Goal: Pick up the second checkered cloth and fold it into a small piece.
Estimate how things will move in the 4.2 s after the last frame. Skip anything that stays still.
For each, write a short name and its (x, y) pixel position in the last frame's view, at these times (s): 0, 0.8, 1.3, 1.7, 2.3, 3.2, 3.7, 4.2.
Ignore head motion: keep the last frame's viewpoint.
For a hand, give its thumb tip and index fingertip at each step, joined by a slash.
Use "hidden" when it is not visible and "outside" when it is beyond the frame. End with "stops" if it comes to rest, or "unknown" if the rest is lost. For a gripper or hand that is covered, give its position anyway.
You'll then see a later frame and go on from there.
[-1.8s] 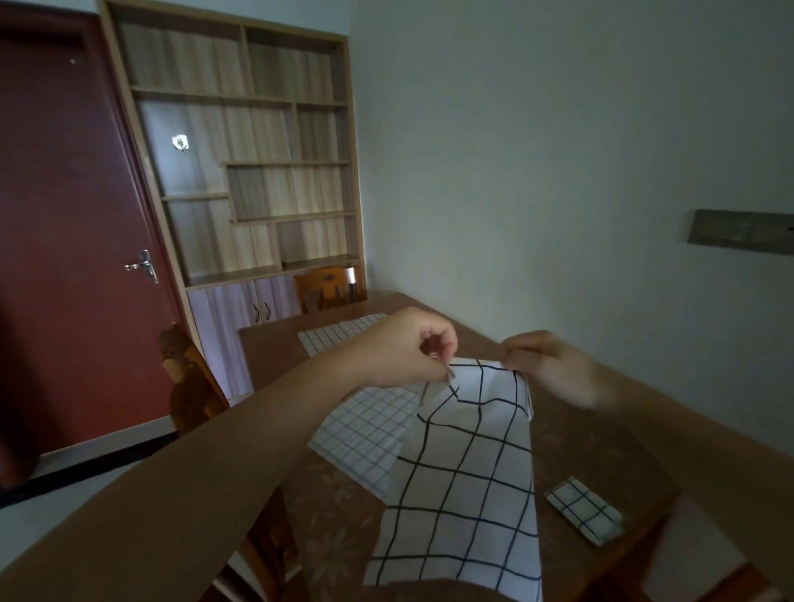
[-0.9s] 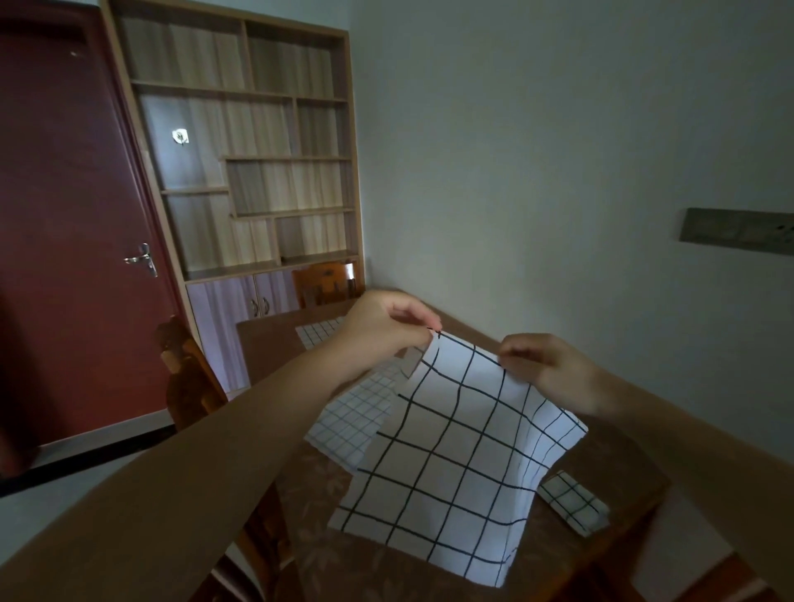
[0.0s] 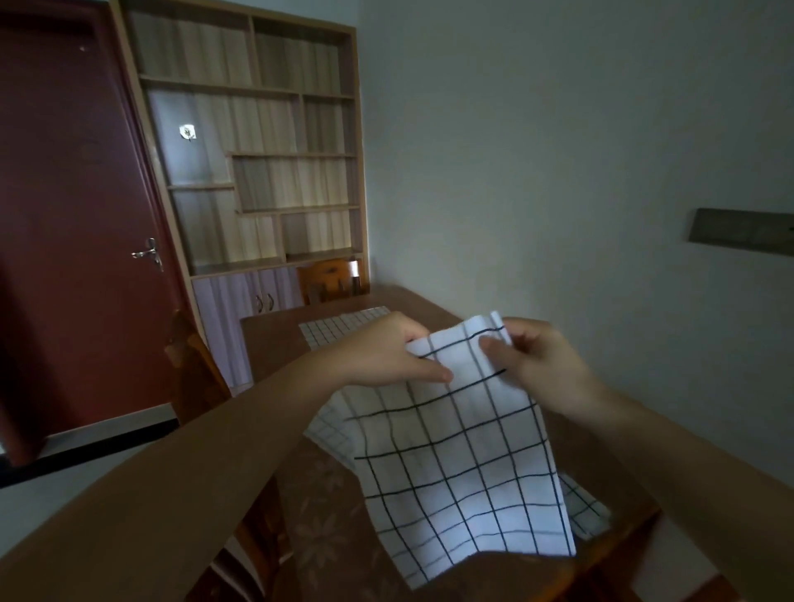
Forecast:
white checkered cloth: (459, 449) (458, 400) (461, 384) (475, 416) (474, 430) (496, 412) (456, 404) (460, 390)
left hand: (451, 372)/(429, 377) (412, 317)/(410, 313) (420, 334)/(427, 343) (422, 383)/(422, 375) (406, 383)/(401, 374) (456, 395)/(444, 389) (432, 348)/(439, 357) (433, 337)/(439, 332)
right hand: (481, 338)/(490, 358) (542, 316)/(536, 331) (520, 342)/(532, 369) (532, 375)/(516, 370) (541, 380)/(562, 337) (477, 350)/(491, 362) (511, 354)/(505, 361) (524, 320)/(524, 346)

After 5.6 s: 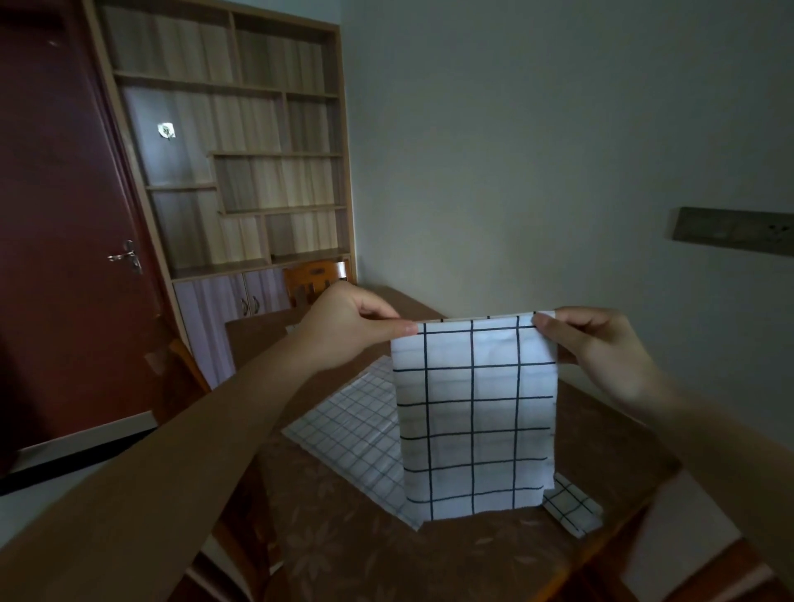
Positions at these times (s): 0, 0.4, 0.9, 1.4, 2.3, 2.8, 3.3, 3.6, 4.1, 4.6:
white checkered cloth: (475, 416) (482, 407) (478, 391) (479, 369) (481, 387) (453, 447) (463, 416) (460, 417) (454, 387) (461, 364)
left hand: (417, 326)/(415, 328) (412, 322)/(416, 321) (430, 301)/(441, 304) (423, 352)/(429, 353) (425, 354)/(433, 360) (457, 383)/(446, 383) (430, 327)/(427, 354) (436, 314)/(413, 347) (409, 280)/(429, 305) (436, 362)/(447, 358)
right hand: (533, 312)/(544, 350) (538, 297)/(551, 340) (505, 335)/(511, 354) (512, 350)/(509, 367) (551, 373)/(533, 374) (460, 355)/(480, 383) (469, 339)/(497, 380) (468, 342)/(506, 380) (489, 342)/(522, 390) (496, 356)/(481, 358)

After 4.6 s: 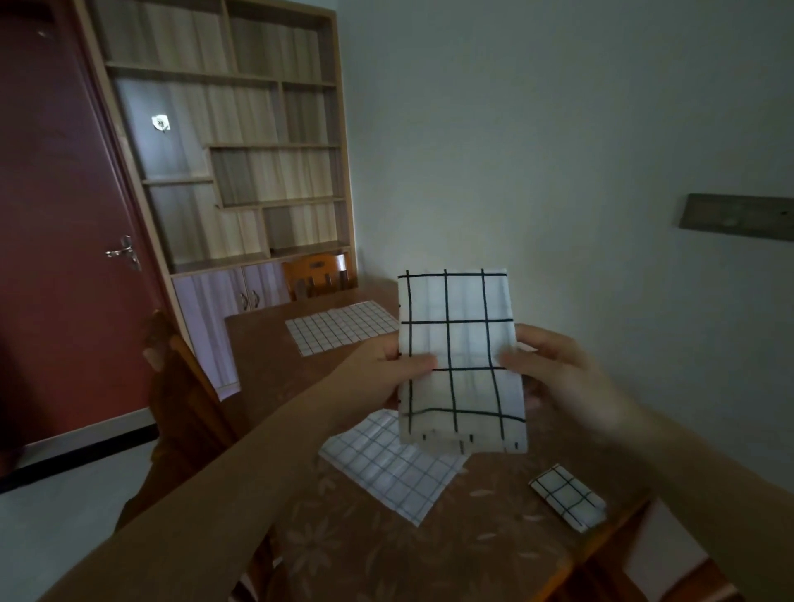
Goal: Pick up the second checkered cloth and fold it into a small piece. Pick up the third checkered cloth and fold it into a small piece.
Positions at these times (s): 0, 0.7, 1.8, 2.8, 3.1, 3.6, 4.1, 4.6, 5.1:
white checkered cloth: (460, 361) (468, 378) (456, 353) (378, 381) (277, 407) (285, 441) (330, 540) (317, 551) (298, 541)
left hand: (434, 359)/(446, 355) (434, 348)/(446, 359) (413, 336)/(410, 372) (346, 367)/(355, 369) (253, 385)/(262, 377) (260, 429)/(264, 429) (311, 517)/(319, 520) (306, 510)/(312, 515) (309, 404)/(320, 401)
right hand: (497, 353)/(481, 355) (529, 345)/(501, 360) (470, 385)/(466, 403) (380, 358)/(374, 357) (283, 443)/(277, 443) (304, 437)/(300, 435) (343, 559)/(351, 554) (330, 578)/(334, 585) (340, 448)/(365, 441)

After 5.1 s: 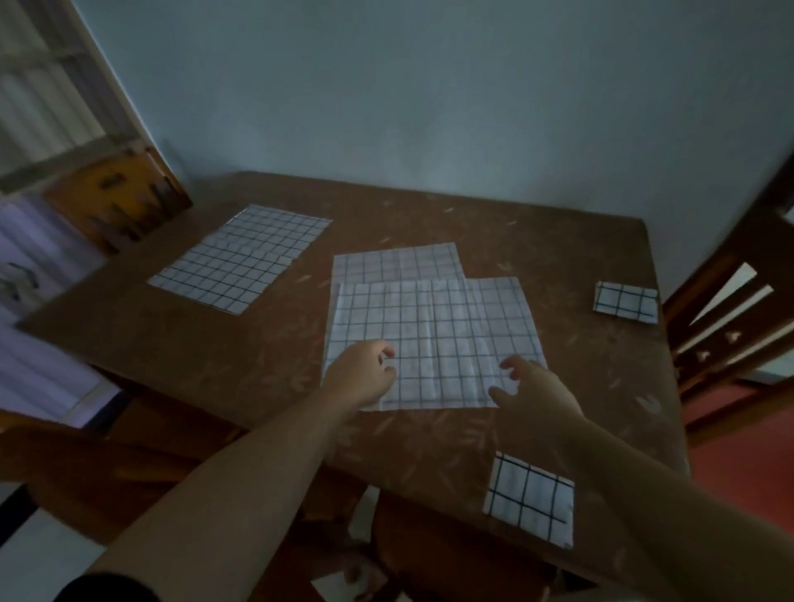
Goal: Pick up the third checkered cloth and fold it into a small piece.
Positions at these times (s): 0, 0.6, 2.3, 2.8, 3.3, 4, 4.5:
white checkered cloth: (432, 341) (408, 332) hidden (252, 414) (270, 393) (264, 396) (187, 396)
left hand: (391, 363)/(393, 351) (380, 376)/(371, 338) unknown
right hand: (490, 387)/(500, 362) (397, 374)/(434, 347) unknown

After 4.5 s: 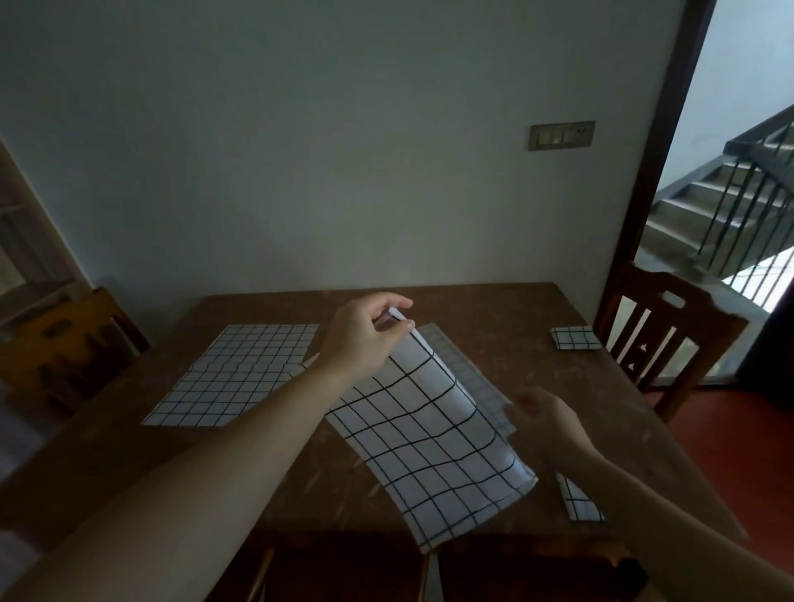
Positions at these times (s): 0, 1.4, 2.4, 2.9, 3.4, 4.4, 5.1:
white checkered cloth: (428, 434) (491, 463) (427, 425) (462, 446) (463, 446) (537, 416) (556, 412)
left hand: (411, 323)/(413, 303) (428, 326)/(430, 340) (438, 311)/(442, 317) (453, 318)/(441, 343) (468, 317)/(478, 325) (508, 336)/(505, 292) (534, 340)/(522, 352)
right hand: (505, 408)/(506, 407) (469, 366)/(481, 387) (462, 314)/(447, 315) (467, 338)/(462, 342) (493, 327)/(490, 327) (517, 362)/(532, 372) (587, 317)/(567, 304)

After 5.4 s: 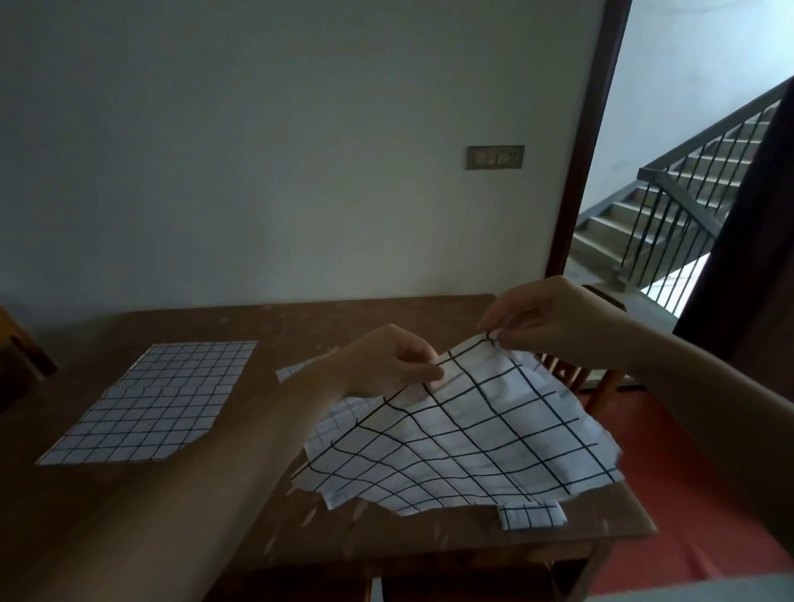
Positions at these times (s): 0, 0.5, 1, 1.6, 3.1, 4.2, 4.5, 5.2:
white checkered cloth: (465, 437) (453, 452) (429, 473) (430, 483) (437, 413) (442, 404) (429, 440) (427, 458)
left hand: (445, 370)/(436, 382) (428, 375)/(416, 395) (422, 393)/(404, 406) (408, 396)/(370, 403) (372, 285)/(372, 282) (421, 310)/(422, 323) (451, 314)/(422, 356) (455, 335)/(420, 367)
right hand: (492, 336)/(476, 330) (481, 346)/(460, 339) (481, 362)/(454, 357) (468, 360)/(454, 356) (520, 327)/(521, 326) (485, 302)/(501, 267) (419, 314)/(427, 314) (425, 332)/(446, 339)

